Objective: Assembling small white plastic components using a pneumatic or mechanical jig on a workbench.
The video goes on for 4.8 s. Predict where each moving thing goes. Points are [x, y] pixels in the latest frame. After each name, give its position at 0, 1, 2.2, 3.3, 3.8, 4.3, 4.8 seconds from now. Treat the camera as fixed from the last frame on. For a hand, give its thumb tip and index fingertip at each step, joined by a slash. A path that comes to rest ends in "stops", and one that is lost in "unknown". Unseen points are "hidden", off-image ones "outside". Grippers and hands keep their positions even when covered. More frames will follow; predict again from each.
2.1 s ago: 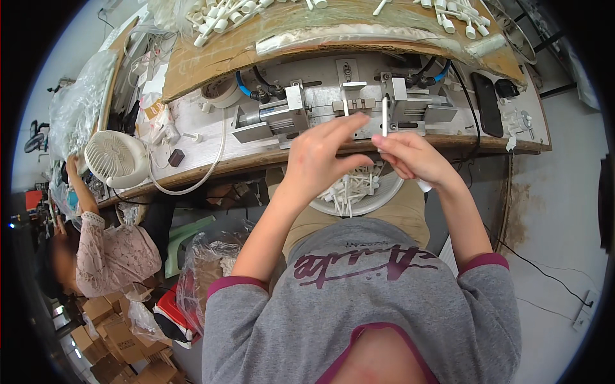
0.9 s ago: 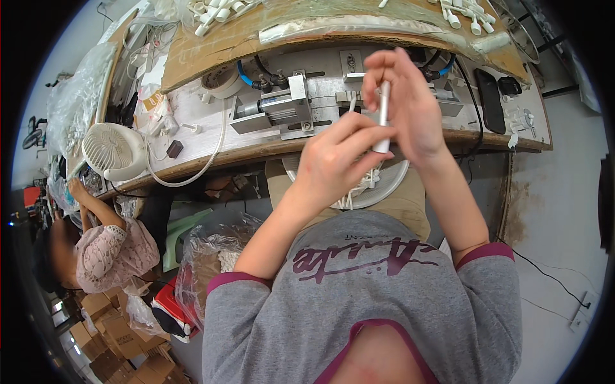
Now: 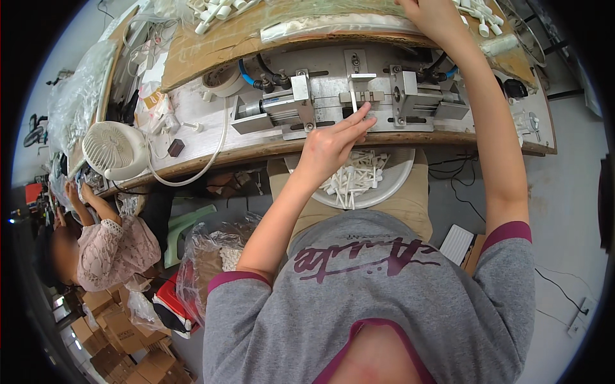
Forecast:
white plastic stem with cap: hidden [393, 43] [354, 107] hidden hidden hidden hidden
white plastic stem with cap: hidden hidden outside [351, 113] [353, 105] [353, 100] hidden
white plastic stem with cap: hidden hidden hidden hidden outside [403, 1] [335, 79]
left hand: [357, 137]/[371, 120] [361, 132]/[360, 120] [316, 6]/outside [356, 138]/[354, 122] [355, 135]/[356, 121] [364, 131]/[359, 105] [348, 118]/[339, 106]
right hand: outside [393, 63]/[395, 48] [348, 70]/[354, 60] outside outside [425, 7]/outside [372, 90]/[360, 67]

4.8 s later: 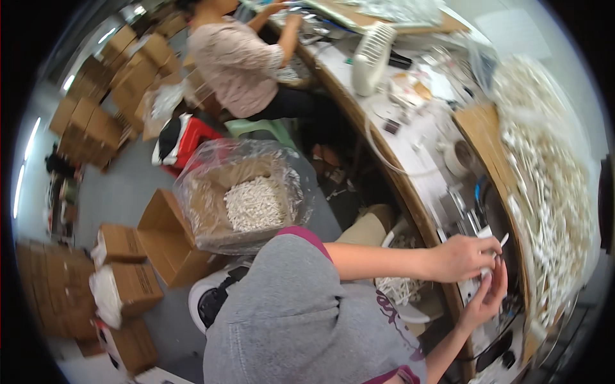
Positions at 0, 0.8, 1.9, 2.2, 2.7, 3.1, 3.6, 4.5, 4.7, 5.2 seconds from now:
white plastic stem with cap: [496, 253] [476, 241] hidden hidden hidden hidden hidden hidden hidden hidden
white plastic stem with cap: hidden hidden hidden hidden hidden hidden hidden [462, 269] [473, 267] [475, 265]
left hand: [480, 274]/[487, 266] [455, 262]/[463, 258] [432, 268]/[438, 262] [429, 268]/[434, 262] [428, 266]/[431, 262] [434, 273]/[440, 265] [430, 276]/[433, 270] [443, 284]/[451, 282] [453, 280]/[465, 276] [455, 274]/[463, 272]
right hand: [493, 276]/[503, 262] [541, 240]/[553, 238] [545, 247]/[552, 246] [544, 243]/[550, 239] [539, 240]/[546, 239] [538, 247]/[548, 244] [542, 247]/[555, 243] [555, 274]/[562, 270] [550, 274]/[558, 270] [517, 293]/[525, 287]

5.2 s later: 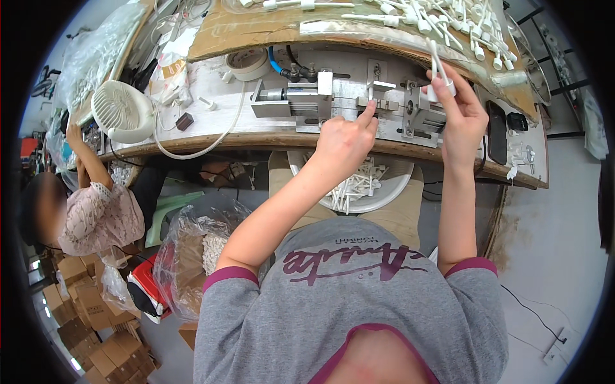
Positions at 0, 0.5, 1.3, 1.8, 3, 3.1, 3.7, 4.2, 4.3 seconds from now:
white plastic stem with cap: [433, 77] [396, 110] [368, 107] hidden hidden hidden hidden hidden hidden
white plastic stem with cap: [444, 75] [406, 108] [414, 115] [369, 108] hidden hidden hidden hidden hidden
white plastic stem with cap: hidden hidden hidden hidden hidden [444, 48] [374, 110] [381, 123] [381, 123]
white plastic stem with cap: hidden hidden hidden hidden hidden hidden hidden [361, 76] [362, 106]
left hand: [364, 134]/[368, 124] [393, 136]/[396, 113] [369, 139]/[372, 121] [397, 26]/[375, 14] [362, 136]/[368, 122] [365, 138]/[370, 122] [321, 11]/[319, 1] [365, 104]/[365, 82] [363, 127]/[364, 110]
right hand: [437, 80]/[439, 64] [402, 117]/[404, 100] [405, 138]/[412, 123] [375, 141]/[375, 130] [416, 29]/[421, 14] [420, 50]/[425, 36] [370, 136]/[371, 126] [388, 90]/[397, 73] [417, 43]/[428, 28]

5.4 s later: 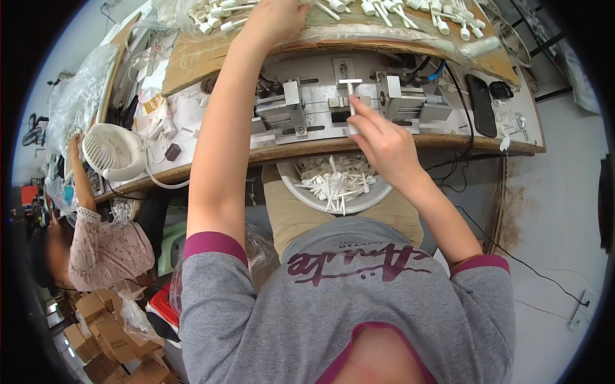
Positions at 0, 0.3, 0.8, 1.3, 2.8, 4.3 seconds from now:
white plastic stem with cap: hidden [313, 5] [330, 92] [343, 105] hidden hidden
white plastic stem with cap: hidden hidden hidden hidden [347, 97] [339, 116]
left hand: [309, 3]/outside [311, 9]/[306, 3] [335, 115]/[331, 97] [345, 139]/[345, 123] [351, 126]/[350, 107] [350, 100]/[340, 68]
right hand: [357, 136]/[357, 123] [346, 135]/[349, 127] [369, 36]/[372, 24] [355, 14]/[357, 4] [351, 3]/[387, 4] [363, 6]/[365, 16]

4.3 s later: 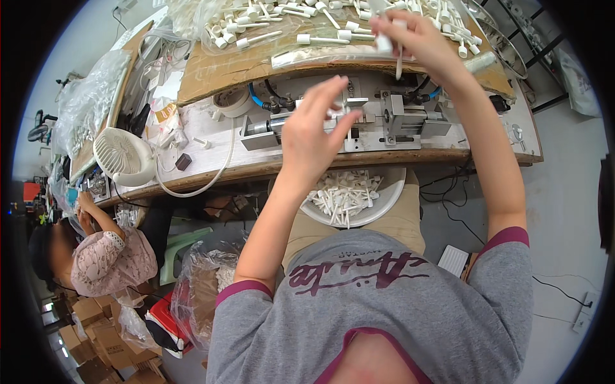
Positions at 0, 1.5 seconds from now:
white plastic stem with cap: [381, 33] [349, 126]
white plastic stem with cap: [400, 50] [376, 138]
left hand: [358, 118]/[349, 87] [367, 153]/[369, 130]
right hand: [370, 29]/[372, 38] [399, 132]/[389, 117]

